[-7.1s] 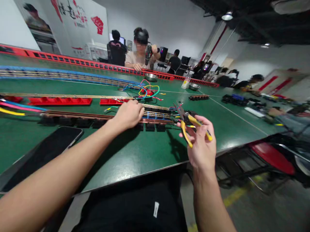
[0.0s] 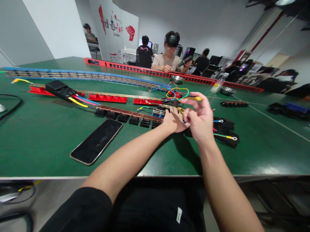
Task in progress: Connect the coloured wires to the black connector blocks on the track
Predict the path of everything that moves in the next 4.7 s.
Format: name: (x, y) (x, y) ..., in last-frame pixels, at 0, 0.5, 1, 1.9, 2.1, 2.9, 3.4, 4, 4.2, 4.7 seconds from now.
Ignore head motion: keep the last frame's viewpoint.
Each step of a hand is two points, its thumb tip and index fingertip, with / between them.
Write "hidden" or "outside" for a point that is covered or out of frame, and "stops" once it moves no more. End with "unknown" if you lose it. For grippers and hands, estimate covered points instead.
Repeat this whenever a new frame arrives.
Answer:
yellow-handled pliers: (186, 103) (238, 145) (231, 147) (226, 147) (224, 147) (223, 143) (225, 143) (225, 146) (224, 146) (227, 145)
right hand: (187, 112)/(189, 96) (253, 163)/(267, 145) (253, 149)/(236, 146) (232, 148)/(223, 141) (227, 149)/(219, 142) (220, 153)/(214, 145) (224, 153)/(220, 145) (221, 154)/(219, 147) (226, 150)/(224, 146) (236, 146)/(227, 139)

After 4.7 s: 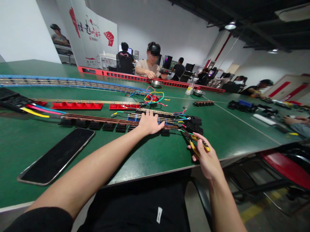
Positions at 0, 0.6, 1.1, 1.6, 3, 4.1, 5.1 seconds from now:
yellow-handled pliers: (193, 139) (198, 148) (190, 135) (189, 133) (190, 134) (186, 134) (183, 135)
right hand: (198, 139)/(194, 134) (201, 148)/(196, 142) (198, 135)/(194, 132) (206, 134)/(194, 129) (195, 136)/(194, 129) (185, 142)/(182, 135) (178, 147)/(178, 143)

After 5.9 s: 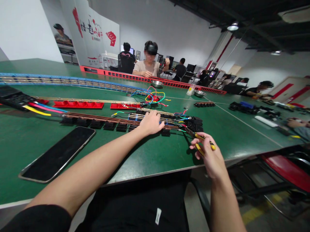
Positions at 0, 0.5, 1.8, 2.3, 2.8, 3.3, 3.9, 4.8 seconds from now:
yellow-handled pliers: (195, 136) (190, 134) (189, 134) (186, 132) (185, 131) (186, 132) (192, 132) (194, 133)
right hand: (205, 136)/(198, 135) (196, 137)/(190, 132) (186, 143)/(190, 135) (185, 145)/(182, 140) (182, 144)/(181, 137) (183, 143)/(179, 140) (197, 135)/(195, 132) (202, 134)/(200, 131)

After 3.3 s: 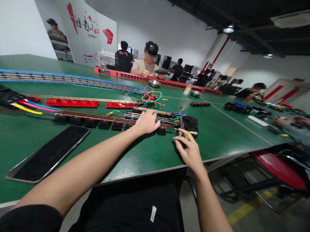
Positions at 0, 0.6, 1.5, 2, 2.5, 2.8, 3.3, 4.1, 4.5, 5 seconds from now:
yellow-handled pliers: (182, 131) (187, 131) (189, 132) (192, 128) (184, 120) (184, 120) (184, 120) (176, 122) (175, 123) (182, 121)
right hand: (178, 141)/(174, 139) (192, 134)/(191, 131) (196, 133)/(195, 130) (199, 129)/(197, 124) (186, 114)/(185, 115) (194, 113)/(186, 114) (192, 114)/(187, 113) (173, 124)/(172, 120) (172, 125)/(172, 121) (187, 117)/(182, 116)

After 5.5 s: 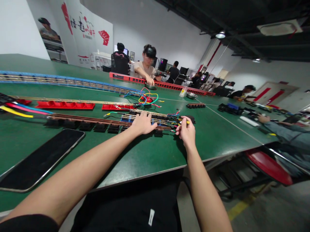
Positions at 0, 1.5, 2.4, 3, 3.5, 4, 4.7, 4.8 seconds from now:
yellow-handled pliers: (181, 122) (183, 121) (181, 121) (184, 120) (184, 120) (180, 119) (175, 123) (174, 124)
right hand: (183, 119)/(180, 118) (185, 118)/(184, 116) (181, 120)/(180, 117) (185, 125)/(187, 115) (184, 125)/(186, 115) (184, 119)/(182, 115) (176, 123)/(173, 120) (174, 125)/(171, 123)

